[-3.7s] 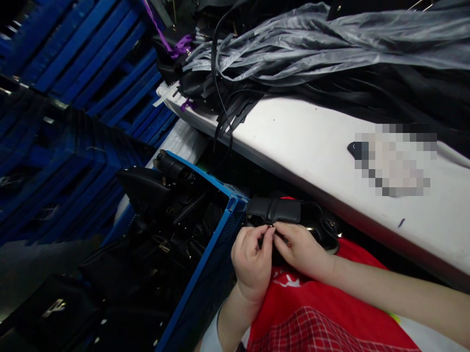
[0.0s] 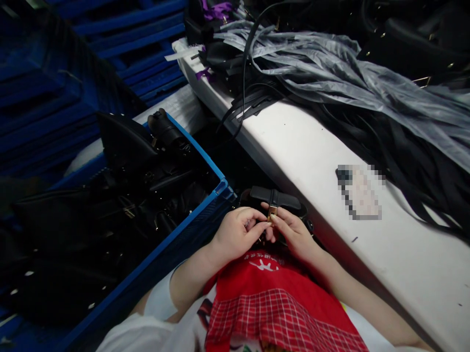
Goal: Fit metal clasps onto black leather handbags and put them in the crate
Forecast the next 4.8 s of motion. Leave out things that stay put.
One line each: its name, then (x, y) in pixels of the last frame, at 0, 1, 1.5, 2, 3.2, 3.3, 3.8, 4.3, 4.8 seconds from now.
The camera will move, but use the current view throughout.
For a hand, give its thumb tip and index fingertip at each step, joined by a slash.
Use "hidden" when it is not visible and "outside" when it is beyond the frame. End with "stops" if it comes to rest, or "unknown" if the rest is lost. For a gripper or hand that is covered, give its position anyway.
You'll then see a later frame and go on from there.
black leather handbag with metal clasp: (272, 205) (256, 201) (251, 241) (269, 230) (276, 232) (276, 232) (277, 235) (278, 231) (276, 229)
left hand: (265, 223)/(266, 224) (172, 186)/(188, 189) (188, 193)/(196, 193) (255, 213)/(245, 201) unknown
right hand: (272, 217)/(260, 206) (265, 238)/(244, 234) (288, 254)/(271, 266) (253, 290)/(273, 292) (249, 224)/(251, 231) (250, 220)/(255, 229) (255, 225)/(261, 229) (248, 230)/(246, 217) (250, 222)/(245, 220)

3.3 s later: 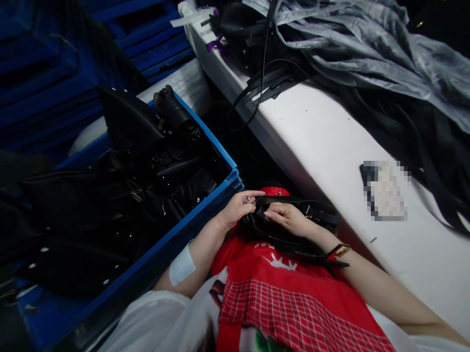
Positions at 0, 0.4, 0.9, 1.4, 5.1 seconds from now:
left hand: (255, 210)/(266, 195) (257, 208)/(266, 195) (257, 209)/(266, 195) (255, 207)/(263, 193) (191, 118)/(201, 137)
right hand: (265, 214)/(269, 223) (270, 219)/(275, 224) (261, 223)/(260, 210) (266, 216)/(260, 213) (282, 207)/(283, 202)

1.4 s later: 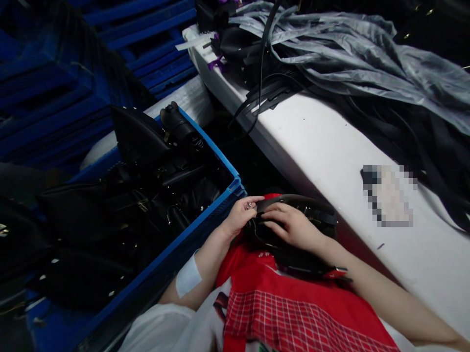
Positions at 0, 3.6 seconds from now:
left hand: (257, 213)/(265, 199) (194, 130)/(204, 147)
right hand: (269, 222)/(263, 220) (284, 213)/(285, 208)

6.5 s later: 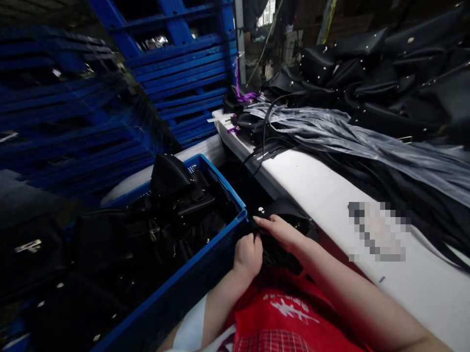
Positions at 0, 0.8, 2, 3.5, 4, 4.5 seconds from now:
black leather handbag with metal clasp: (283, 233) (279, 234) (271, 229) hidden hidden outside
left hand: (256, 235)/(261, 246) (268, 243)/(274, 246) (269, 238)/(264, 245) unknown
right hand: (251, 217)/(255, 224) (278, 232)/(277, 224) (273, 229)/(278, 237) unknown

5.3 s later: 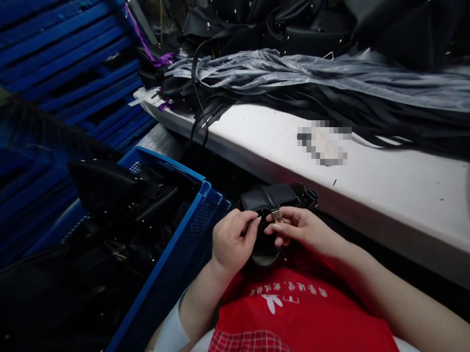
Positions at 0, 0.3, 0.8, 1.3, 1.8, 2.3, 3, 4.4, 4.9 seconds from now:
black leather handbag with metal clasp: (272, 215) (273, 206) (274, 210) (273, 218) (273, 218) (276, 216) (278, 208) (272, 208) (267, 215)
left hand: (256, 219)/(257, 219) (266, 216)/(265, 214) (266, 217)/(267, 215) (271, 226)/(268, 227) (269, 230)/(267, 234) (270, 228)/(267, 235) (268, 220)/(271, 224) (235, 208)/(236, 205) (219, 195)/(226, 194)
right hand: (271, 226)/(267, 223) (266, 230)/(263, 226) (270, 232)/(266, 231) (282, 236)/(271, 228) (280, 239)/(271, 232) (275, 238)/(276, 242) (272, 221)/(275, 236) (280, 209)/(278, 220) (288, 204)/(278, 217)

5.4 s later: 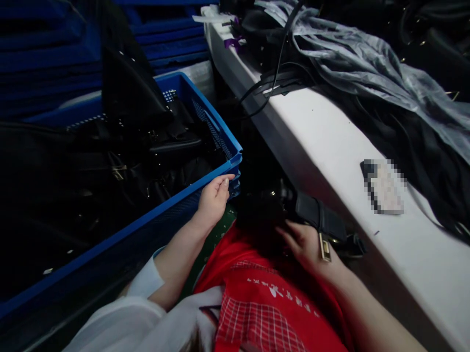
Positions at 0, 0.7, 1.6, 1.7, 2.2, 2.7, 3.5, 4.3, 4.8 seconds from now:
black leather handbag with metal clasp: (294, 217) (303, 208) (296, 215) (296, 215) (295, 217) stops
left hand: (232, 178)/(235, 178) (243, 185)/(246, 193) (264, 177)/(261, 179) (265, 178)/(261, 181) (268, 170)/(260, 176) (274, 174)/(276, 175) (265, 165)/(259, 174) (267, 172)/(258, 173) (274, 175)/(273, 174)
right hand: (279, 231)/(276, 234) (314, 181)/(310, 179) (299, 188)/(294, 187) (298, 188)/(294, 188) (296, 190)/(289, 190) stops

